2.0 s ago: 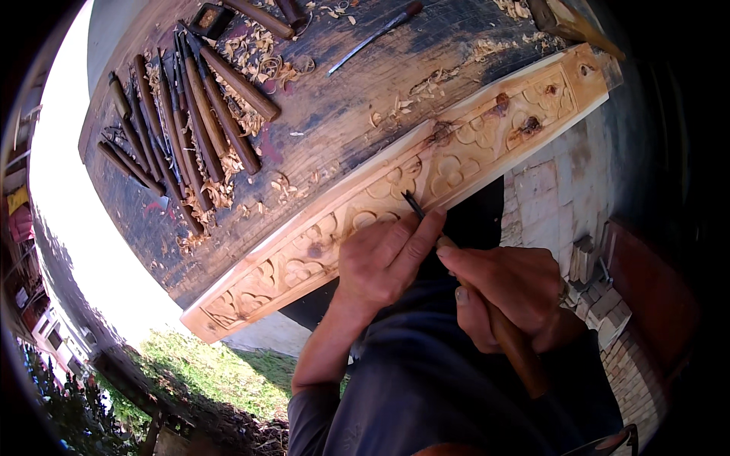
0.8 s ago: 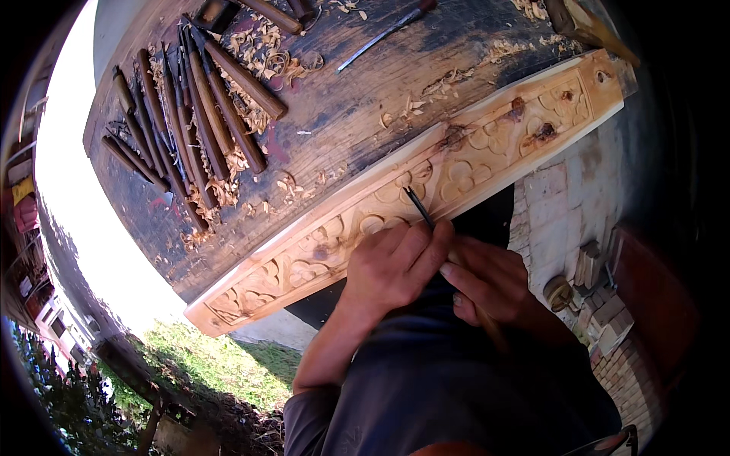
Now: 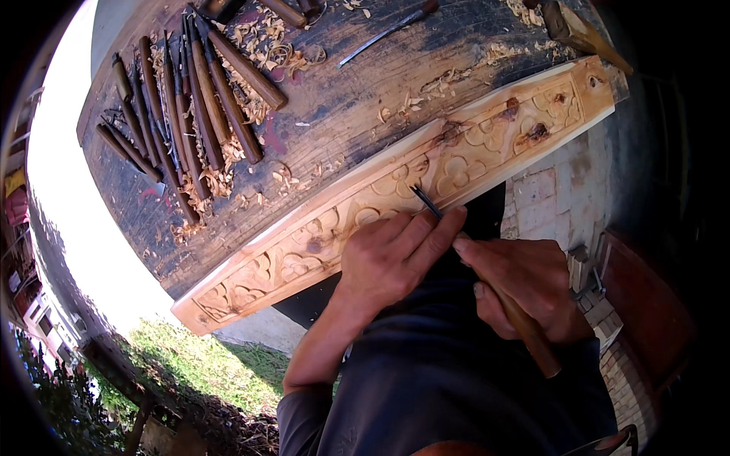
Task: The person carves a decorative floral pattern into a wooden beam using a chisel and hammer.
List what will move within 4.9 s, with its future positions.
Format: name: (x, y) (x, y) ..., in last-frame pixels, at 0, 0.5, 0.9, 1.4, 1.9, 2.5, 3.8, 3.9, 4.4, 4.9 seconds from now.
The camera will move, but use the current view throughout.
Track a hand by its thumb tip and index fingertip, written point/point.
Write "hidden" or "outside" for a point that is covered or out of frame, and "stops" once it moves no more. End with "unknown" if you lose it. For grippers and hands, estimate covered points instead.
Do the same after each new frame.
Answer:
narrow chisel with wooden handle: (486, 282) (490, 275) (477, 252) (450, 289) (441, 297) (426, 308) (582, 252) (570, 246) (536, 251) (474, 249)
carved wooden beam: (405, 186) (405, 186) (405, 186) (405, 186) (405, 186) (405, 186) (405, 186) (405, 186) (350, 207) (265, 260)
left hand: (428, 236)/(459, 205) (433, 244)/(456, 205) (429, 240)/(450, 204) (418, 242)/(432, 216) (415, 239)/(424, 215) (414, 236)/(416, 213) (483, 250)/(489, 237) (480, 232)/(487, 213) (396, 224)/(335, 155) (332, 285)/(281, 268)
right hand: (481, 285)/(466, 241) (484, 284)/(461, 252) (471, 281)/(457, 250) (436, 294)/(438, 254) (421, 293)/(429, 251) (403, 285)/(415, 248) (574, 274)/(589, 225) (564, 264)/(576, 214) (516, 258)/(528, 227) (473, 243)/(441, 241)

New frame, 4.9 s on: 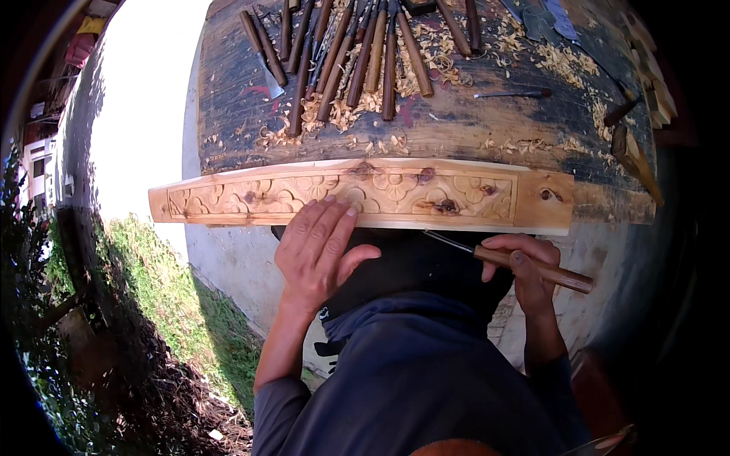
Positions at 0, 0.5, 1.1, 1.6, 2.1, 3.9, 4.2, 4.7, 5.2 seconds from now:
narrow chisel with wooden handle: (510, 260) (563, 215) outside (547, 163) (574, 174) (532, 198) (533, 205) (533, 242) (538, 244)
left hand: (378, 247)/(354, 206) (407, 265)/(398, 262) (421, 258)/(413, 256) (477, 271)/(493, 247) (401, 183)/(391, 158) (484, 232)/(484, 193) (488, 232)/(489, 196) (492, 240)/(501, 212) (441, 245)/(444, 227)
right hand: (513, 252)/(486, 247) (565, 195)/(536, 187) outside (539, 158)/(521, 132) (580, 168)/(560, 144) (527, 206)/(494, 196) (529, 217)/(500, 199) (526, 251)/(508, 222) (532, 249)/(517, 222)

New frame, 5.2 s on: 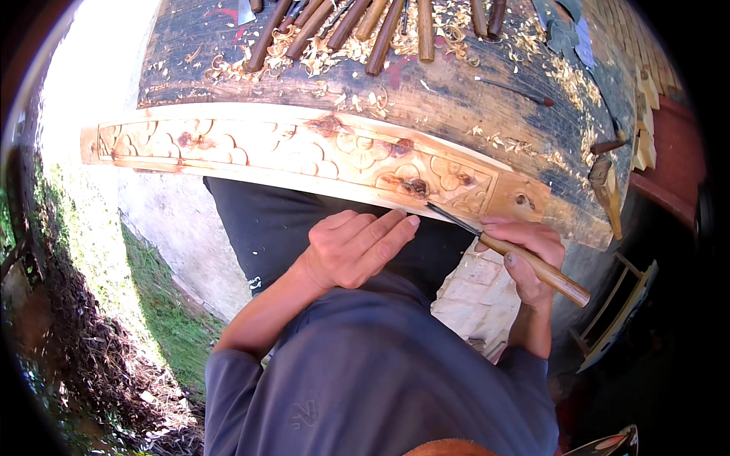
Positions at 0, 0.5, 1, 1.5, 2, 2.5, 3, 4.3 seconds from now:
narrow chisel with wooden handle: (508, 251) (504, 241) (474, 251) (447, 241) (459, 231) (465, 234) (469, 227) (457, 226)
carved wooden beam: (306, 148) (306, 148) (326, 155) stops
left hand: (399, 227)/(411, 210) (319, 198)/(267, 96) (342, 196)/(295, 93) (390, 230)/(384, 208) (399, 199)/(411, 204) (413, 210)/(413, 204) (410, 212)/(390, 170) (403, 209)/(402, 171)
right hand: (500, 254)/(490, 222) (501, 238)/(489, 208) (464, 257)/(458, 216) (434, 249)/(417, 213) (438, 234)/(420, 204) (446, 224)/(415, 205) (438, 216)/(412, 203) (430, 213)/(406, 203)

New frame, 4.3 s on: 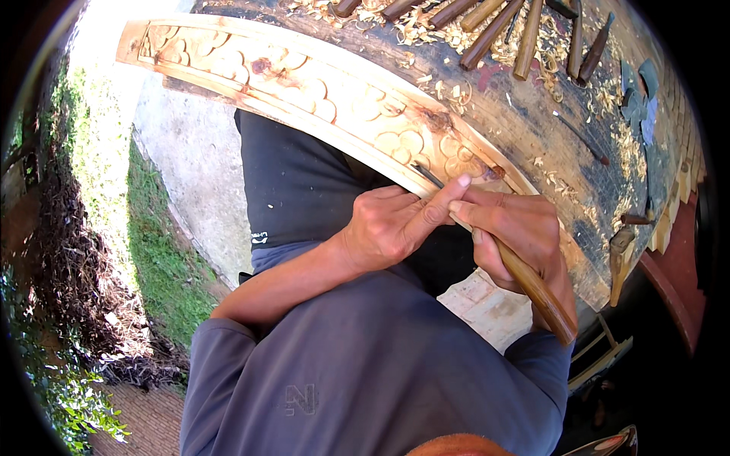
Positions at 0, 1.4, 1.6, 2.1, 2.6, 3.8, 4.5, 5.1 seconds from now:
narrow chisel with wooden handle: (497, 247) (516, 237) (515, 238) (514, 246) (518, 242) (496, 254) (489, 266) (483, 260)
left hand: (443, 210)/(462, 174) (438, 208)/(468, 175) (437, 208)/(468, 176) (450, 213)/(464, 175) (440, 210)/(467, 175) (435, 217)/(466, 190) (437, 214)/(462, 186) (429, 207)/(461, 182)
right hand: (476, 225)/(462, 210) (500, 227)/(486, 196) (503, 231)/(483, 195) (500, 231)/(478, 199) (499, 226)/(481, 196) (485, 249)/(471, 218) (475, 239)/(461, 222) (473, 242)/(455, 220)

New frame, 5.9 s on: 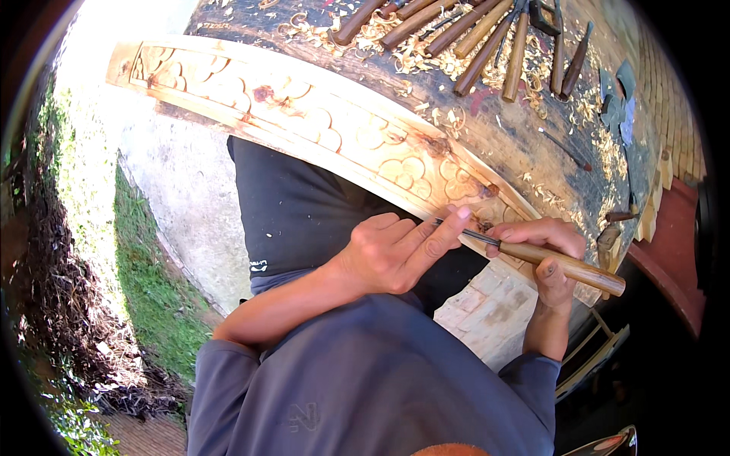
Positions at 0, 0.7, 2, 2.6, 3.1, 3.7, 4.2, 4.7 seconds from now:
narrow chisel with wooden handle: (529, 253) (529, 203) (529, 196) (531, 196) (526, 189) (528, 208) (527, 209) (530, 204)
left hand: (439, 236)/(458, 208) (467, 246)/(469, 172) (457, 246)/(461, 171) (457, 246)/(460, 170) (456, 249)/(457, 170) (467, 245)/(465, 176) (468, 246)/(462, 176) (460, 245)/(456, 171)
right hand: (541, 261)/(507, 234) (512, 210)/(493, 187) (498, 201)/(485, 181) (493, 198)/(486, 182) (490, 198)/(479, 183) (507, 208)/(489, 191) (505, 203)/(484, 189) (490, 194)/(481, 184)

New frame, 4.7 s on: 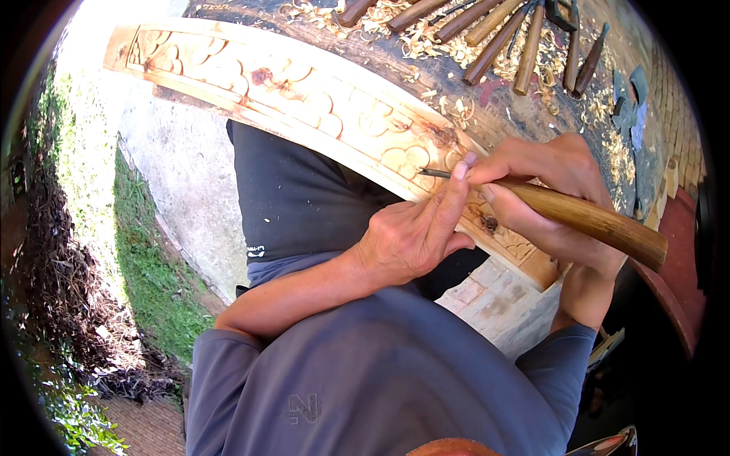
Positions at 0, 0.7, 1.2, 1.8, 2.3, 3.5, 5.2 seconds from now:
narrow chisel with wooden handle: (536, 202) (548, 199) (627, 161) (618, 73) (619, 67) (446, 184) (449, 198)
left hand: (461, 238)/(461, 163) (455, 246)/(475, 214) (367, 200)/(362, 185) (325, 162)/(308, 131) (345, 164)/(323, 126) (404, 192)/(385, 142) (412, 185)/(387, 127)
right hand: (495, 190)/(487, 179) (552, 202)/(524, 188) (626, 139)/(605, 116) (609, 42)/(592, 35) (601, 34)/(586, 29) (423, 177)/(414, 144) (424, 170)/(391, 159)

